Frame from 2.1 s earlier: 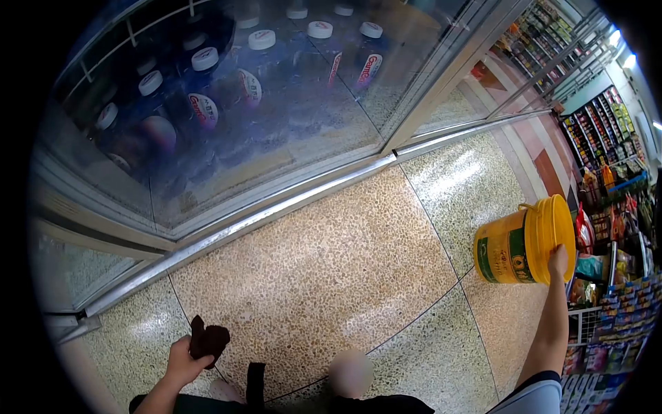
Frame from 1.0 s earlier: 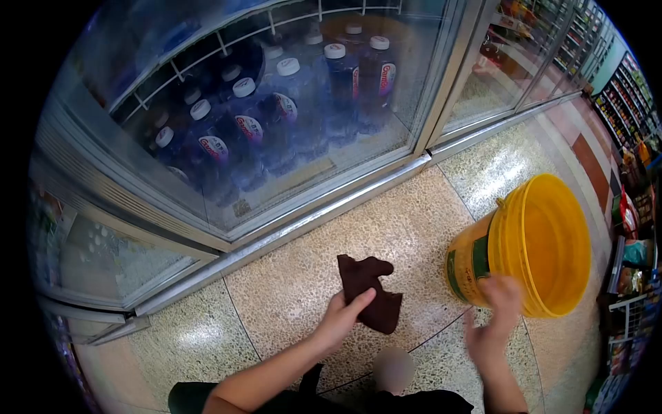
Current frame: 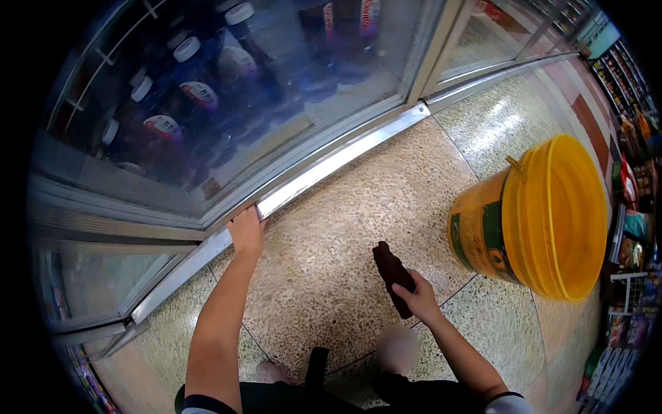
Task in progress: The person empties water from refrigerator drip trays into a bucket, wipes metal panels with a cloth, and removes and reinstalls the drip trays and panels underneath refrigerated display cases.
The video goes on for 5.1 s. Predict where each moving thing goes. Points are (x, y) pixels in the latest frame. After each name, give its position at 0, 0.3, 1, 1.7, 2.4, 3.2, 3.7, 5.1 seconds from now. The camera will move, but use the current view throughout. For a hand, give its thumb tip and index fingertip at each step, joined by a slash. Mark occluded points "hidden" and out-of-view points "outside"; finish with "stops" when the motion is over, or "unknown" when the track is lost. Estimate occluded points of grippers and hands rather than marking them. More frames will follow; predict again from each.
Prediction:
dark brown cloth: (393, 276) (417, 265) (382, 203) (441, 182) (337, 255) (260, 269) (176, 311) (176, 316)
long silver metal panel: (259, 212) (271, 218) (298, 260) (300, 259) (282, 271) (230, 292) (221, 297) (220, 296)
left hand: (266, 223)/(251, 206) (266, 235)/(254, 212) (281, 285)/(274, 258) (280, 284)/(275, 259) (288, 288)/(277, 260) (268, 296)/(265, 269) (182, 330)/(177, 314) (182, 330)/(169, 319)
right hand: (394, 286)/(399, 273) (416, 274)/(422, 260) (388, 226)/(390, 217) (461, 172)/(461, 176) (343, 252)/(356, 255) (319, 260)/(320, 254) (319, 261)/(316, 254) (317, 263)/(319, 261)

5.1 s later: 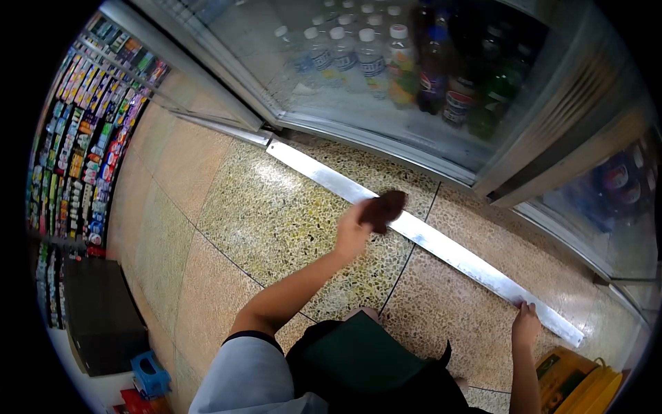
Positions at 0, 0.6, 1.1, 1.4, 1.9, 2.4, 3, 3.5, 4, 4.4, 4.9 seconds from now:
dark brown cloth: (384, 210) (333, 195) (480, 297) (521, 300) (518, 293) (563, 343) (529, 313) (558, 334) (562, 332) (550, 325) (557, 325)
long silver metal panel: (437, 244) (445, 244) (459, 257) (492, 274) (496, 280) (498, 274) (496, 271) (491, 268) (492, 267) (491, 263) (487, 261)
left hand: (369, 224)/(371, 202) (333, 192)/(341, 189) (487, 291)/(485, 288) (525, 323)/(524, 301) (472, 280)/(490, 271) (471, 272)/(495, 258) (473, 273)/(496, 258) (471, 270)/(494, 256) stops
right hand: (524, 309)/(524, 308) (525, 308)/(524, 306) (516, 310)/(522, 311) (532, 299)/(525, 296) (509, 304)/(514, 298) (563, 346)/(574, 349) (532, 317)/(535, 315) (560, 337)/(566, 336) (570, 337)/(571, 334) (557, 329)/(555, 323) (568, 327)/(566, 319)

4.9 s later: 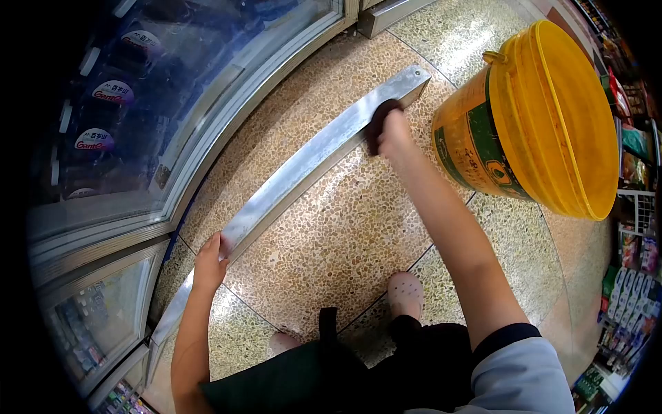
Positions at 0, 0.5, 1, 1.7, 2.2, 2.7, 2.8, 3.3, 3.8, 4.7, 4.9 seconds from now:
dark brown cloth: (381, 124) (258, 223) (290, 196) (308, 177) (313, 182) (321, 185) (329, 189) (343, 207) (347, 226) stops
long silver metal panel: (246, 221) (237, 227) (212, 256) (164, 296) (164, 283) (168, 306) (177, 308) (196, 318) outside stops
blue plastic drip tray: hidden hidden hidden hidden (181, 233) (202, 222) (206, 223) (220, 223) (229, 217) (249, 276) (250, 289)
left hand: (226, 262)/(217, 234) (226, 262)/(219, 235) (225, 263)/(217, 237) (194, 241)/(182, 231) (184, 240)/(177, 234) (203, 261)/(201, 251) (209, 267)/(208, 257) (181, 273)/(175, 274) (194, 276)/(196, 280) (225, 350)/(218, 357) (214, 362)/(204, 368)
right hand: (388, 108)/(380, 107) (274, 205)/(266, 201) (290, 195)/(288, 197) (278, 224)/(252, 202) (272, 219)/(260, 200) (282, 231)/(248, 217) (287, 228)/(261, 222) (304, 252)/(275, 242) (253, 189)/(257, 161) (373, 224)/(378, 221) (418, 268)/(424, 255)

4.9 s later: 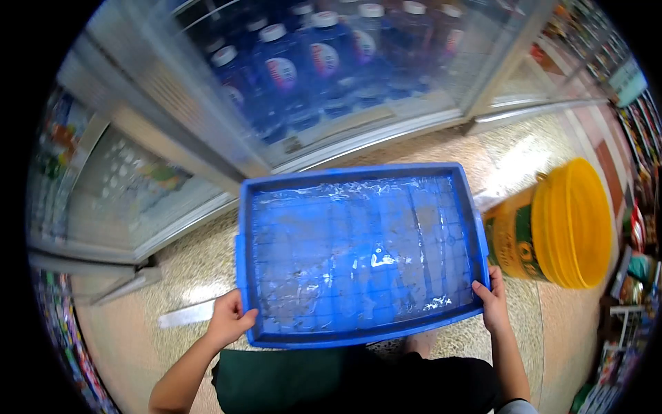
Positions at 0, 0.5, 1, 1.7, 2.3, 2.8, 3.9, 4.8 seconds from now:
blue plastic drip tray: (362, 256) (484, 255) (621, 230) (637, 260) (635, 252) stops
left hand: (256, 312)/(240, 314) (184, 248)/(212, 253) (381, 274)/(378, 276) (385, 287)/(380, 285) (390, 287)/(386, 287) (389, 287)/(385, 287) (394, 297)/(390, 296) (396, 300)/(393, 298)
right hand: (475, 282)/(480, 275) (573, 306)/(574, 275) (623, 343)/(623, 336) unknown

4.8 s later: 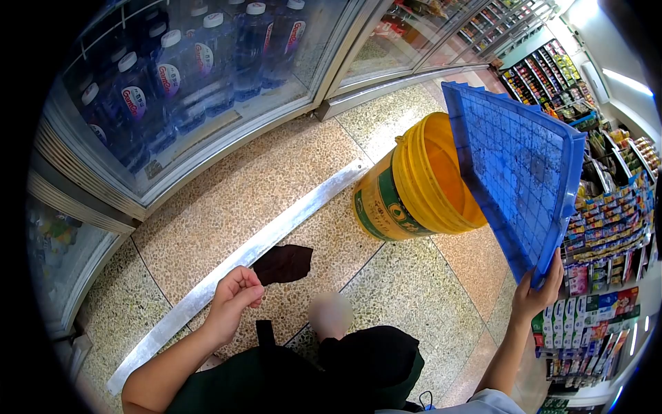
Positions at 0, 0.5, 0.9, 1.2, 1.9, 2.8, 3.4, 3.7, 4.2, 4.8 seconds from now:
blue plastic drip tray: (515, 174) (526, 175) (533, 177) (541, 172) (457, 136) (186, 269) (163, 243) (168, 243) (145, 227) hidden
left hand: (261, 289)/(257, 288) (258, 289)/(255, 288) (253, 285)/(249, 285) (251, 275)/(249, 276) (128, 226)/(160, 214) (130, 307)/(143, 306) (129, 294)/(132, 295) (134, 298)/(137, 298) (113, 259)/(119, 257) (114, 261)/(117, 261)
right hand: (540, 268)/(559, 248) (541, 272)/(564, 249) (556, 265)/(575, 249) (572, 269)/(584, 259) (560, 268)/(558, 256) (263, 237)/(259, 226) (208, 207)/(214, 195) (225, 219)/(227, 219) (192, 195)/(193, 195) (198, 195)/(199, 191)

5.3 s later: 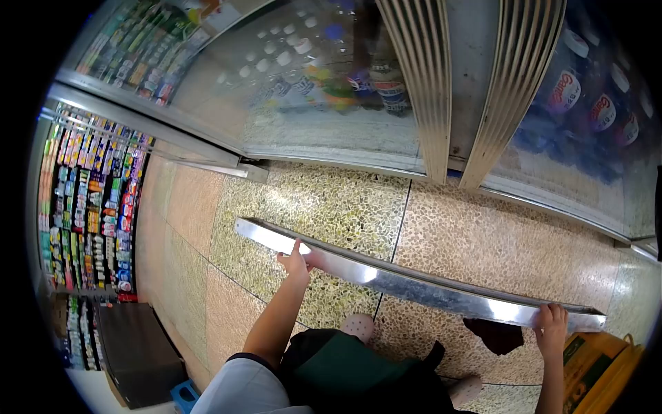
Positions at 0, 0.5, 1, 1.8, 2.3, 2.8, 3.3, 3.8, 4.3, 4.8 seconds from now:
dark brown cloth: (495, 334) (495, 334) (495, 334) (495, 334) (495, 334) (495, 334) (490, 328) (481, 366) hidden hidden
long silver metal panel: (414, 287) (428, 259) (468, 224) (468, 204) (451, 195) (446, 192) stops
left hand: (299, 240)/(282, 250) (317, 222)/(296, 225) (337, 177)/(331, 180) (317, 172)/(318, 177) (332, 172)/(327, 168) (408, 309)/(416, 282) (333, 388)/(358, 353) outside/(324, 397) outside/(252, 412) (179, 411)/(177, 399)
right hand: (539, 326)/(546, 306) (564, 293)/(566, 275) (572, 260)/(576, 241) (568, 235)/(568, 227) (569, 235)/(571, 226) (495, 354)/(510, 333) (497, 342)/(504, 329) (495, 371)/(501, 365) unknown

